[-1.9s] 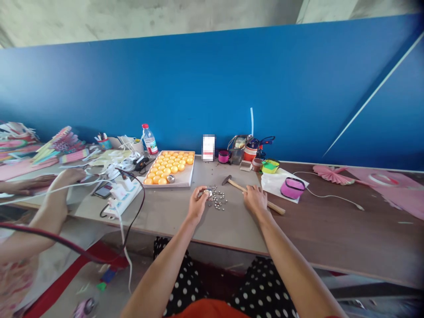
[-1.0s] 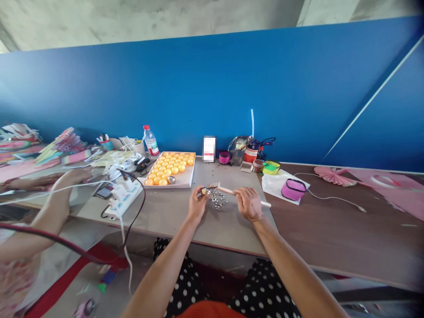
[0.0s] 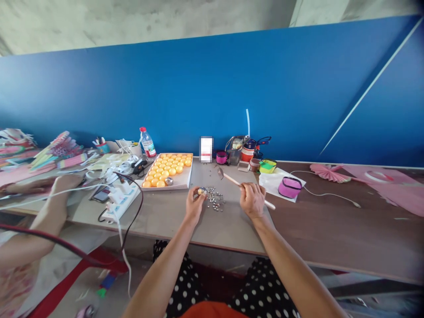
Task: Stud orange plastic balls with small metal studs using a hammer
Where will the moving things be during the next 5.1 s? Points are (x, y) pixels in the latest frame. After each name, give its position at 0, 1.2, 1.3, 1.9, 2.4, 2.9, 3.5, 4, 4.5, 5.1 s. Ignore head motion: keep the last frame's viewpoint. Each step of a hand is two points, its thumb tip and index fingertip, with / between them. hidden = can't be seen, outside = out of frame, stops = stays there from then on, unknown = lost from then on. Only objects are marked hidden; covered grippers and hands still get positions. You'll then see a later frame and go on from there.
wooden-handled hammer: (245, 189) (254, 197) stops
partly studded orange ball: (201, 192) (194, 189) (194, 189) (191, 189) (191, 190) (191, 190) (192, 189) stops
pile of small metal studs: (215, 199) (215, 199) (214, 199) (210, 195) (202, 195) (205, 194) (206, 190) hidden hidden hidden
left hand: (204, 193)/(200, 188) (197, 189)/(192, 187) stops
right hand: (242, 189)/(241, 186) (218, 212)/(220, 189) (217, 214)/(220, 189) (209, 205)/(214, 186) (198, 207)/(197, 194) (207, 194)/(205, 188) (204, 202)/(205, 193) (208, 198)/(209, 191) (204, 198)/(206, 194) (207, 198)/(210, 182)

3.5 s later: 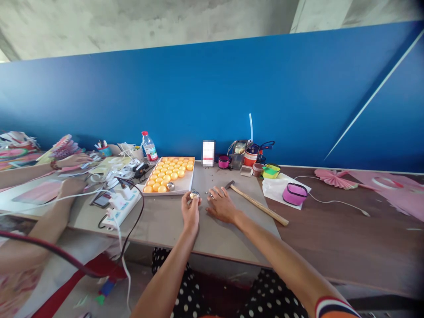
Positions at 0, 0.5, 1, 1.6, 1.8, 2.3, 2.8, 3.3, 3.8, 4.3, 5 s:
partly studded orange ball: (193, 195) (194, 195) (195, 196) (196, 193) (199, 190) (202, 182) (201, 176) (202, 180) (204, 179) (206, 180) (207, 179)
pile of small metal studs: (209, 196) hidden hidden hidden hidden hidden hidden (213, 180) stops
left hand: (196, 195)/(191, 192) (196, 195)/(191, 192) (198, 195)/(192, 192) (198, 194)/(193, 190) (202, 190)/(196, 186) (204, 181)/(200, 179) (204, 176)/(199, 174) (204, 180)/(200, 178) (206, 180)/(202, 177) (207, 181)/(203, 176) (209, 180)/(207, 177)
right hand: (206, 208)/(207, 199) (210, 204)/(211, 197) (206, 204)/(208, 199) (209, 204)/(212, 187) (209, 203)/(209, 199) (209, 193)/(207, 194) (208, 181)/(206, 184) (215, 188)/(212, 186) (218, 182)/(214, 184) (217, 178)/(214, 180) (220, 174)/(216, 177)

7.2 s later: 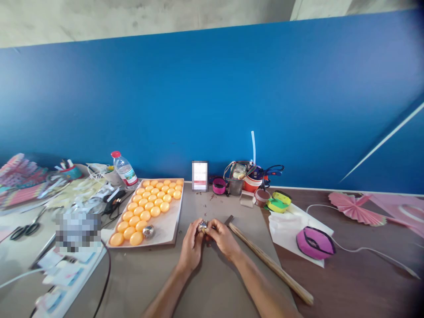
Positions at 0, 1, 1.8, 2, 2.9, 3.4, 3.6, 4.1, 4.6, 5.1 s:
partly studded orange ball: (203, 226) (202, 227) (197, 224) (195, 225) (192, 227) (194, 222) (195, 222) (192, 223) (196, 223) (199, 224)
left hand: (201, 232)/(202, 221) (200, 232)/(201, 221) (198, 226)/(196, 216) (198, 224)/(197, 217) (185, 221)/(195, 217) (193, 222)/(197, 218) (189, 219)/(199, 218) (186, 219)/(199, 221) (197, 225)/(194, 214) (203, 229)/(197, 217)
right hand: (206, 228)/(209, 231) (206, 228)/(208, 233) (215, 219)/(215, 226) (220, 220)/(219, 223) (207, 233)/(205, 225) (206, 233)/(205, 226) (210, 231)/(207, 231) (211, 226)/(208, 228) (213, 222)/(209, 221) (208, 226)/(208, 227)

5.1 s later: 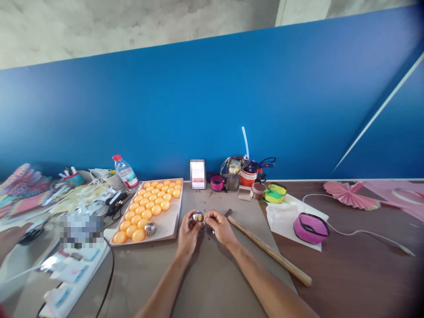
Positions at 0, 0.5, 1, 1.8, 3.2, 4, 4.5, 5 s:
right hand: (206, 219)/(206, 220) (205, 220)/(206, 221) (205, 219)/(206, 222) (205, 222)/(207, 222) (211, 224)/(210, 219) (215, 213)/(211, 215) (212, 214)/(212, 214) (211, 215)/(210, 213)

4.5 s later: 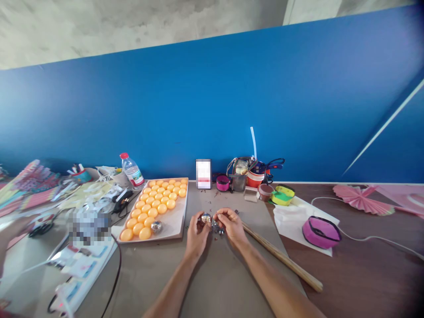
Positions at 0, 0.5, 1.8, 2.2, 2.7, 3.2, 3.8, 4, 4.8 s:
wooden-handled hammer: (276, 251) (276, 251) (276, 251) (276, 251) (276, 251) (276, 251) (273, 252) (274, 251) (256, 226)
right hand: (219, 214)/(218, 214) (218, 215)/(216, 214) (212, 220)/(212, 224) (212, 223)/(212, 223) (212, 221)/(214, 223) (226, 216)/(225, 207) (232, 214)/(234, 205) (233, 214)/(235, 205) (249, 217)/(247, 219)

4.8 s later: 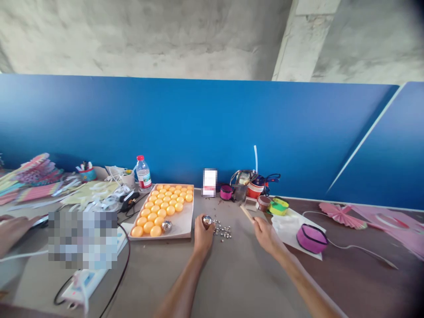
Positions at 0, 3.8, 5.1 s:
wooden-handled hammer: (260, 228) (241, 242) (252, 242)
left hand: (212, 223)/(207, 216) (213, 223)/(209, 217) (202, 214)/(203, 215)
right hand: (253, 221)/(250, 223) (227, 233)/(222, 234) (234, 228)/(234, 236)

